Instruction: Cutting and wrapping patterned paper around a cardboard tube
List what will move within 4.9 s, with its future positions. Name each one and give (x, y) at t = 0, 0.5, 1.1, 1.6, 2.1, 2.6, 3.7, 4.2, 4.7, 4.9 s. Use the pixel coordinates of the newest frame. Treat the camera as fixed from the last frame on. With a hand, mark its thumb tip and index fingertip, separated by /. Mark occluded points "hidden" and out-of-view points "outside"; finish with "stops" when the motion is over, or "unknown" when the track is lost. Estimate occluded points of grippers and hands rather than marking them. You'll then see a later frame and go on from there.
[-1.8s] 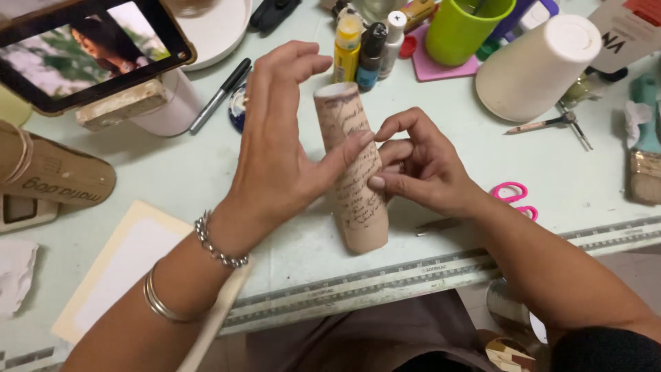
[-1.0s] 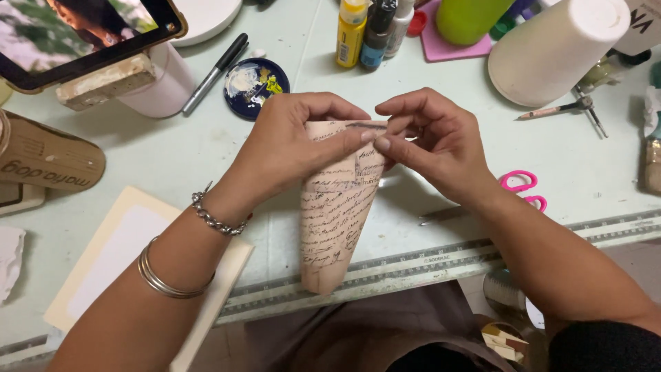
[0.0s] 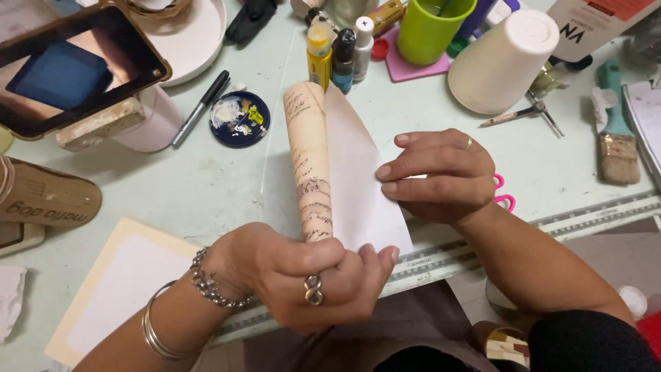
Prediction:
script-patterned beige paper sheet: (336, 170) (386, 192) (268, 215) (278, 220) (277, 228) (264, 218) (236, 221) (223, 215) (227, 187) (221, 172)
thin torn paper strip: hidden hidden hidden hidden hidden (315, 108) (318, 177) (325, 211) (325, 222) (327, 223)
left hand: (386, 268)/(387, 257) (373, 193)/(373, 190) (332, 86)/(332, 92) (307, 74)/(314, 80) (299, 58)/(302, 58) (264, 33)/(269, 42) (191, 4)/(209, 23) outside/(182, 15) outside outside
right hand: (390, 189)/(388, 191) (385, 193)/(387, 178) (367, 95)/(366, 78) (337, 73)/(346, 74) (352, 89)/(349, 85) (345, 121)/(342, 119) (373, 200)/(364, 205) (391, 267)/(379, 249) (387, 297)/(375, 282) (383, 308)/(379, 293)

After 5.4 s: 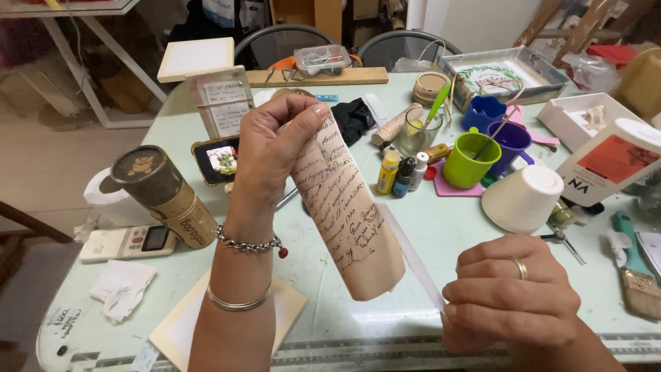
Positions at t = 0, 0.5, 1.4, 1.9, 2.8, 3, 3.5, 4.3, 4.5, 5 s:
script-patterned beige paper sheet: (346, 207) (341, 201) (320, 180) (303, 171) (329, 200) (375, 222) (429, 176) (373, 197) (305, 257) (224, 339)
thin torn paper strip: (413, 258) (428, 282) (447, 294) (442, 279) (434, 256) stops
left hand: (325, 111)/(325, 116) (316, 107)/(319, 110) (280, 93)/(283, 95) (255, 85)/(260, 86) (291, 128)/(291, 131) (379, 157)/(380, 156) (360, 182)/(345, 161) (312, 175)/(259, 207) (235, 283)/(196, 271) (177, 370)/(155, 364)
right hand: (449, 310)/(452, 310) (452, 355)/(477, 342) outside/(545, 358) (609, 324)/(573, 301) (407, 234)/(396, 200) (387, 239)/(398, 191) (487, 139)/(500, 131) (465, 166)/(453, 151) (377, 209)/(375, 191) (241, 282)/(249, 256)

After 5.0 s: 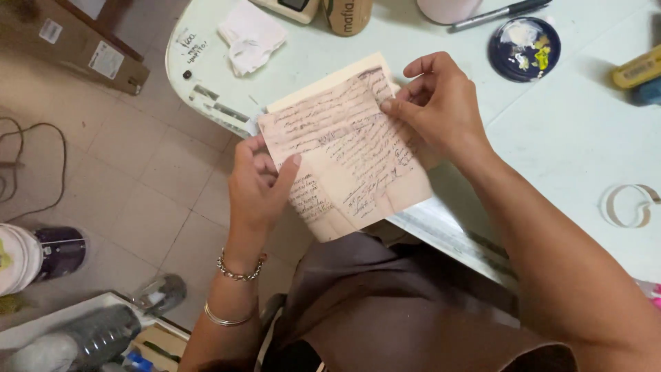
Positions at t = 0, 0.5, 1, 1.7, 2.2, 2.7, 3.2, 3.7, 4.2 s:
script-patterned beige paper sheet: (344, 155) (348, 141) (352, 141) (332, 141) (637, 164) outside outside outside hidden
left hand: (295, 158)/(273, 140) (301, 145)/(277, 141) (288, 144)/(280, 147) (296, 140)/(288, 155) outside outside unknown
right hand: (384, 105)/(409, 78) (384, 91)/(402, 75) (387, 90)/(386, 78) (355, 130)/(359, 87) outside outside outside outside outside

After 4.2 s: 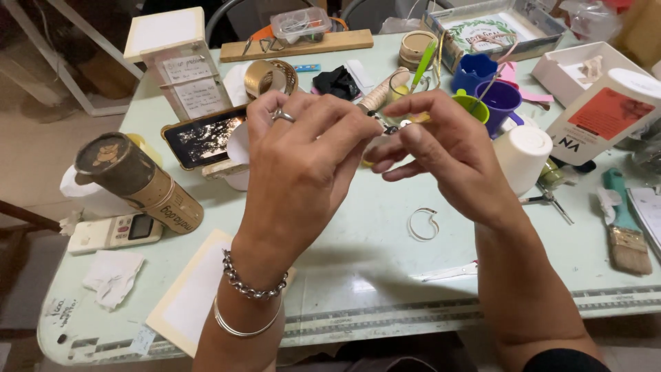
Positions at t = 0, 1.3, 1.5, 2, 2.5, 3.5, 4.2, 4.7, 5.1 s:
script-patterned beige paper sheet: (240, 145) (351, 180) (345, 194) (341, 211) (356, 190) (351, 114) (363, 216) (356, 226) (345, 220)
left hand: (371, 131)/(373, 134) (358, 141)/(346, 127) (354, 126)/(362, 130) (380, 140)/(381, 146) (382, 151)/(377, 154) (392, 146)/(397, 146) (394, 145)/(391, 151) (372, 130)/(370, 132) (361, 123)/(360, 125)
right hand: (407, 131)/(394, 116) (383, 195)/(377, 182) (386, 177)/(379, 160) (398, 138)/(404, 130) (402, 146)/(405, 149) (411, 151)/(419, 143) (418, 144)/(416, 152) (413, 160)/(407, 165) (418, 173)/(408, 183)

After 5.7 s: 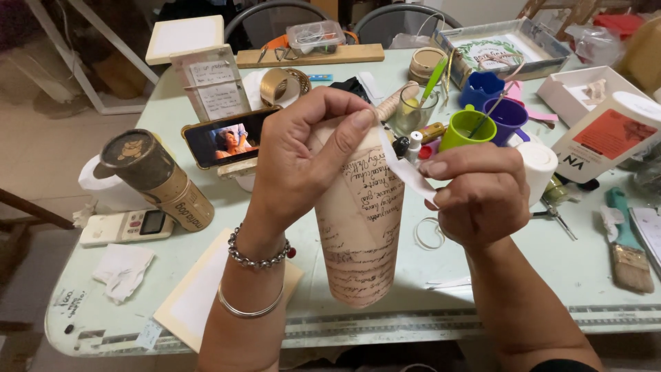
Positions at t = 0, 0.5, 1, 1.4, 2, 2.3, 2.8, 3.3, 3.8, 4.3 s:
script-patterned beige paper sheet: (358, 212) (353, 208) (356, 209) (355, 215) (351, 216) (347, 214) (345, 213) (346, 198) (335, 184) (334, 189)
wider torn paper strip: (407, 173) (421, 159) (441, 160) (432, 162) (421, 165) (414, 170) (411, 201) (406, 205) (402, 217) (391, 157)
left hand: (364, 116)/(368, 117) (380, 121)/(377, 120) (384, 124)/(379, 119) (396, 139)/(384, 128) (401, 147)/(386, 135) (402, 147)/(388, 133) (378, 124)/(363, 111) (345, 97)/(326, 87) (307, 78)/(290, 74) (328, 88)/(310, 82)
right hand: (451, 189)/(448, 198) (421, 176)/(426, 124) (413, 159)/(419, 150) (428, 162)/(413, 145) (413, 168)/(413, 161) (413, 162)/(415, 164) (417, 164)/(410, 182) (417, 190)/(412, 198) (415, 218)/(408, 224) (406, 182)/(395, 124)

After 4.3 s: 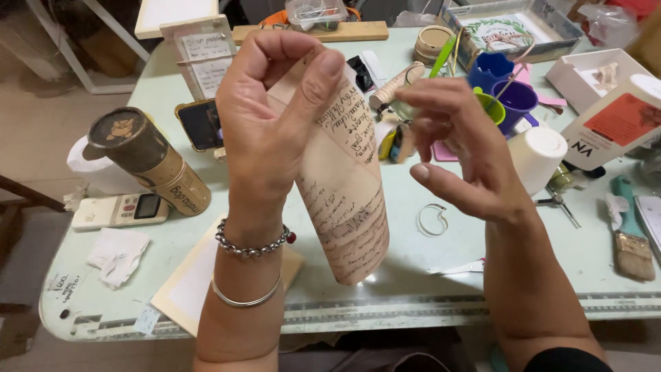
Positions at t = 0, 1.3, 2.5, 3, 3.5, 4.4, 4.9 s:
script-patterned beige paper sheet: (341, 174) (345, 170) (339, 167) (326, 196) (314, 223) (227, 282) (219, 280)
wider torn paper strip: (403, 139) (440, 200) (479, 273) (429, 200) (412, 202) (373, 207) (373, 207)
left hand: (337, 61)/(315, 54) (321, 54)/(303, 50) (303, 45)/(284, 42) unknown
right hand: (416, 167)/(406, 104) (419, 170)/(412, 172) (483, 253)/(468, 273) (434, 188)/(432, 165) (343, 185)/(321, 144) (263, 254)/(251, 247) (260, 313)/(228, 309)

